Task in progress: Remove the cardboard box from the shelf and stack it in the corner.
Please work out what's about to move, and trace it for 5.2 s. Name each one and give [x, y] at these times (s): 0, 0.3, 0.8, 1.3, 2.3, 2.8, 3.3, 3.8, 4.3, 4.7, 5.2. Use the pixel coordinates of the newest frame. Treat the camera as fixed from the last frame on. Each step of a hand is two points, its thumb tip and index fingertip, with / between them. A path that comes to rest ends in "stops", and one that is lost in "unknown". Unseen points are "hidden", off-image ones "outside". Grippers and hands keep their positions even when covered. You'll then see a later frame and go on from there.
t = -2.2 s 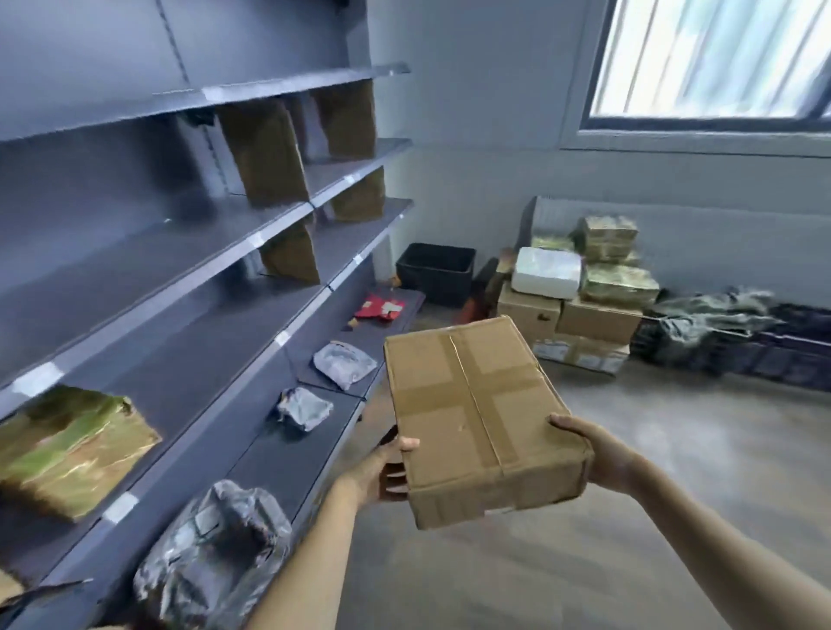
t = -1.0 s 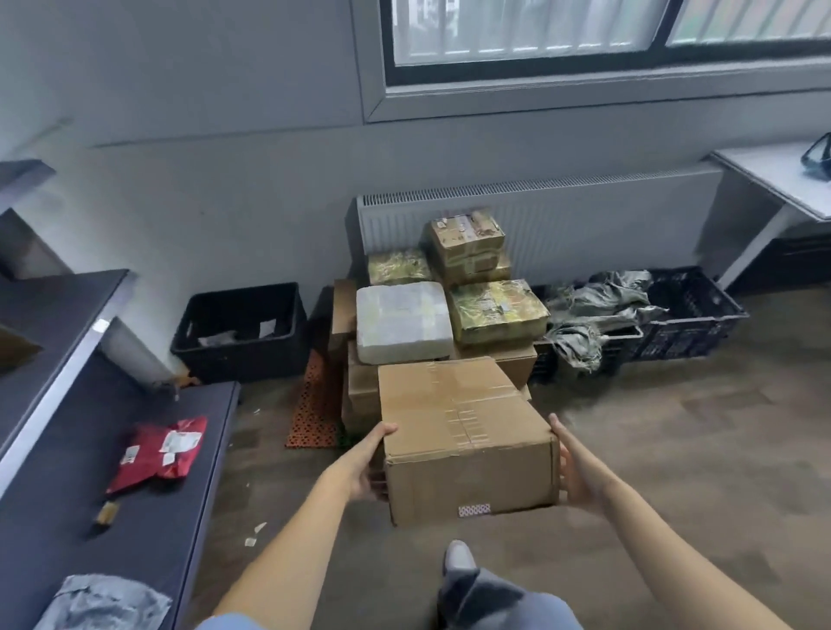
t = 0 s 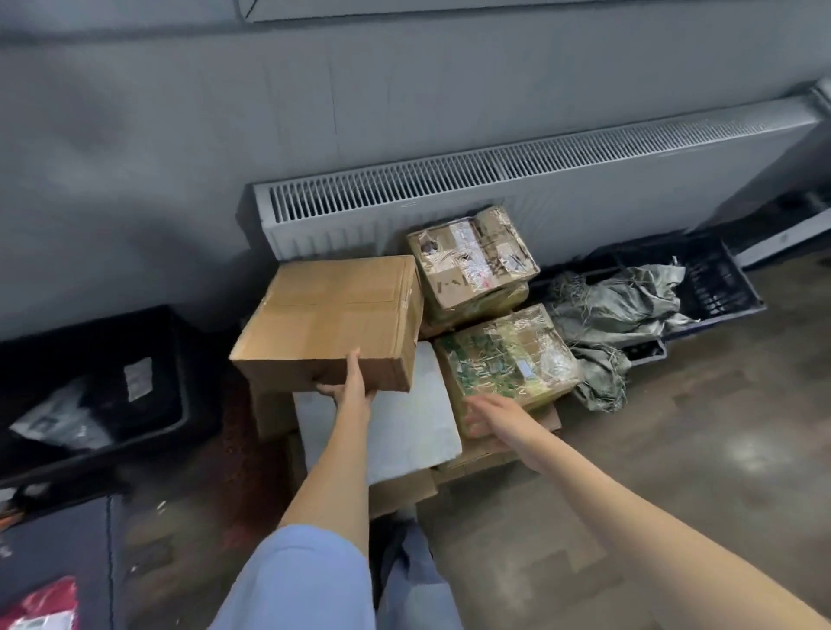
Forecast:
wide brown cardboard box with clear tape: [335, 322] [348, 303] stops
left hand: [360, 347]/[321, 382] [398, 334]/[367, 351] [427, 387]/[416, 390] outside unknown
right hand: [469, 397]/[463, 401] [486, 399]/[484, 407] [514, 408]/[507, 411] outside unknown

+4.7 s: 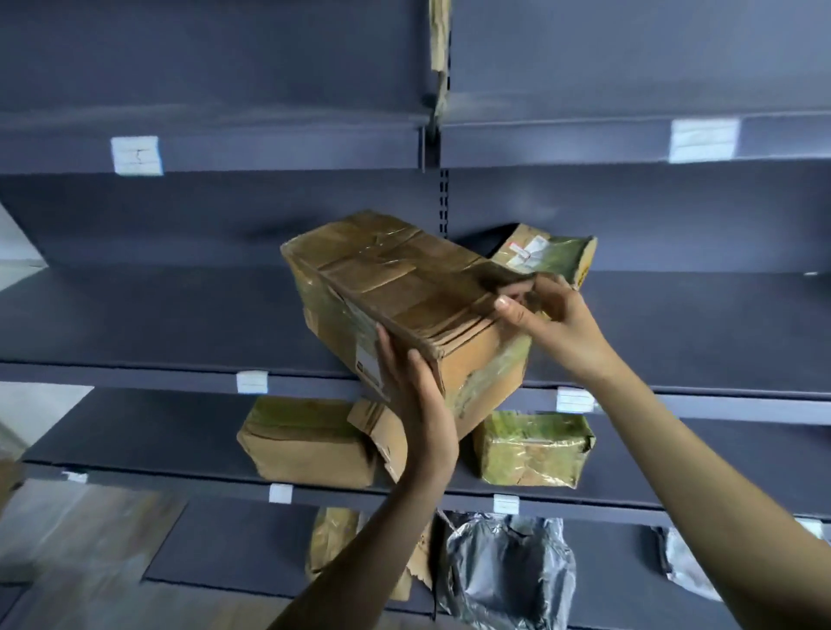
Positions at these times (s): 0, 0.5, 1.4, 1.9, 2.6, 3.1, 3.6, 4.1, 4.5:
long brown cardboard box: [409, 318] outside hidden hidden hidden hidden hidden hidden hidden
left hand: [422, 337]/[385, 313] outside unknown
right hand: [487, 301]/[494, 295] outside unknown

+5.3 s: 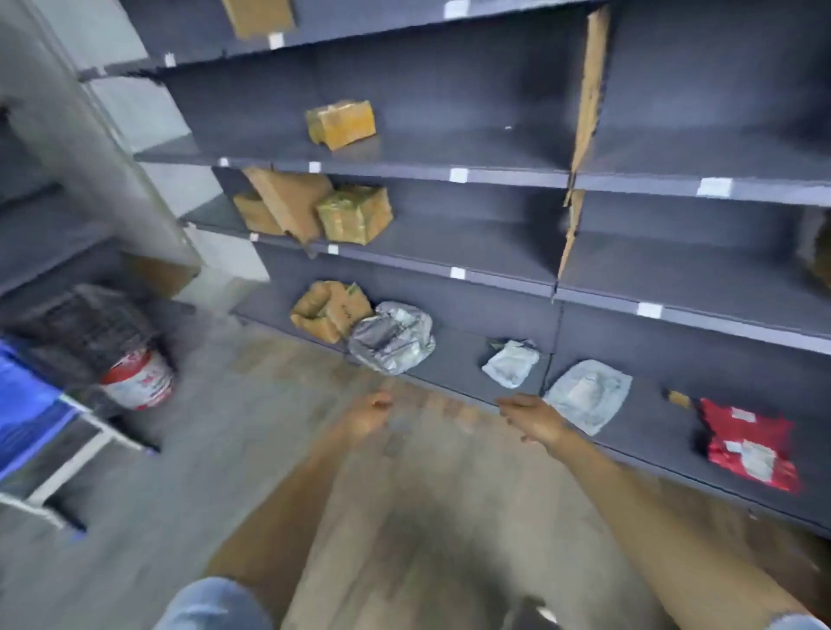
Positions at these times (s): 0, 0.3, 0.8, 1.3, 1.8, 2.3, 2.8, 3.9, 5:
cardboard box with red print and yellow tape: [257, 212] [257, 212] [257, 212] [257, 212] [257, 212] [253, 207] [244, 207] [236, 263] outside
left hand: [376, 426]/[397, 414] [351, 352]/[365, 345] [263, 299]/[276, 294] [177, 261]/[189, 259] [207, 228]/[215, 232] [237, 200]/[239, 208] [228, 203]/[234, 216] [214, 278]/[223, 287] [535, 547]/[545, 555]
right hand: [502, 407]/[493, 404] [430, 327]/[423, 324] [333, 276]/[325, 276] [234, 233]/[231, 233] [232, 219]/[256, 216] [256, 219]/[270, 215] [238, 218]/[244, 219] [237, 274]/[250, 274] outside

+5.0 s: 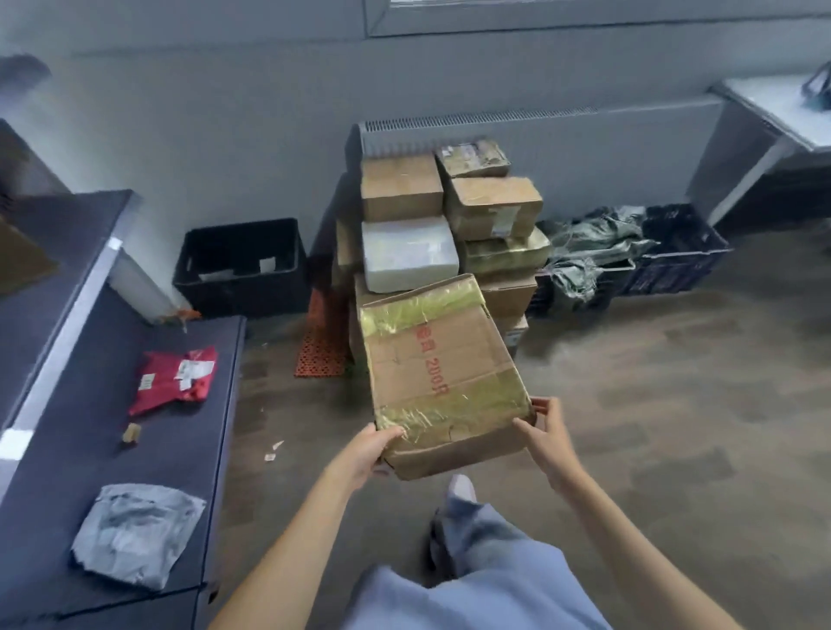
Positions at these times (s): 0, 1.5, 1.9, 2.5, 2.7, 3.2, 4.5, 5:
cardboard box with red print and yellow tape: [441, 374] [473, 145] stops
left hand: [402, 428]/[397, 427] [468, 146]/[453, 147] [442, 131]/[434, 135] [257, 328]/[244, 335] [203, 504]/[187, 506] outside unknown
right hand: [514, 423]/[522, 405] [509, 139]/[510, 145] [469, 125]/[466, 117] [302, 285]/[279, 297] [239, 379]/[217, 400] outside unknown

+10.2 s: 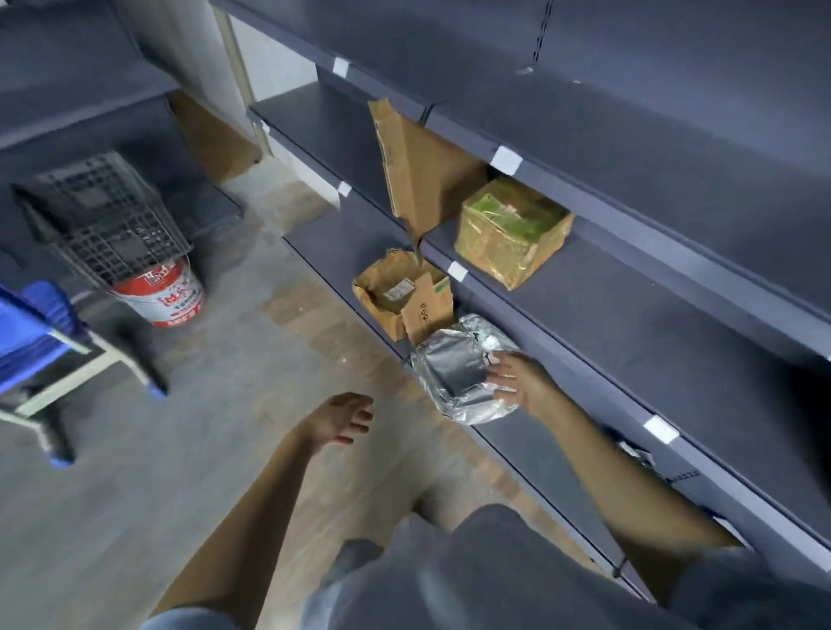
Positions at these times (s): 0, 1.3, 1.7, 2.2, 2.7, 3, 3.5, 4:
cardboard box wrapped in green-yellow tape: [513, 231] [547, 363] outside outside hidden hidden hidden hidden
left hand: [363, 400]/[372, 403] [501, 355]/[498, 354] outside outside unknown
right hand: [497, 355]/[489, 356] [574, 408]/[572, 415] outside unknown

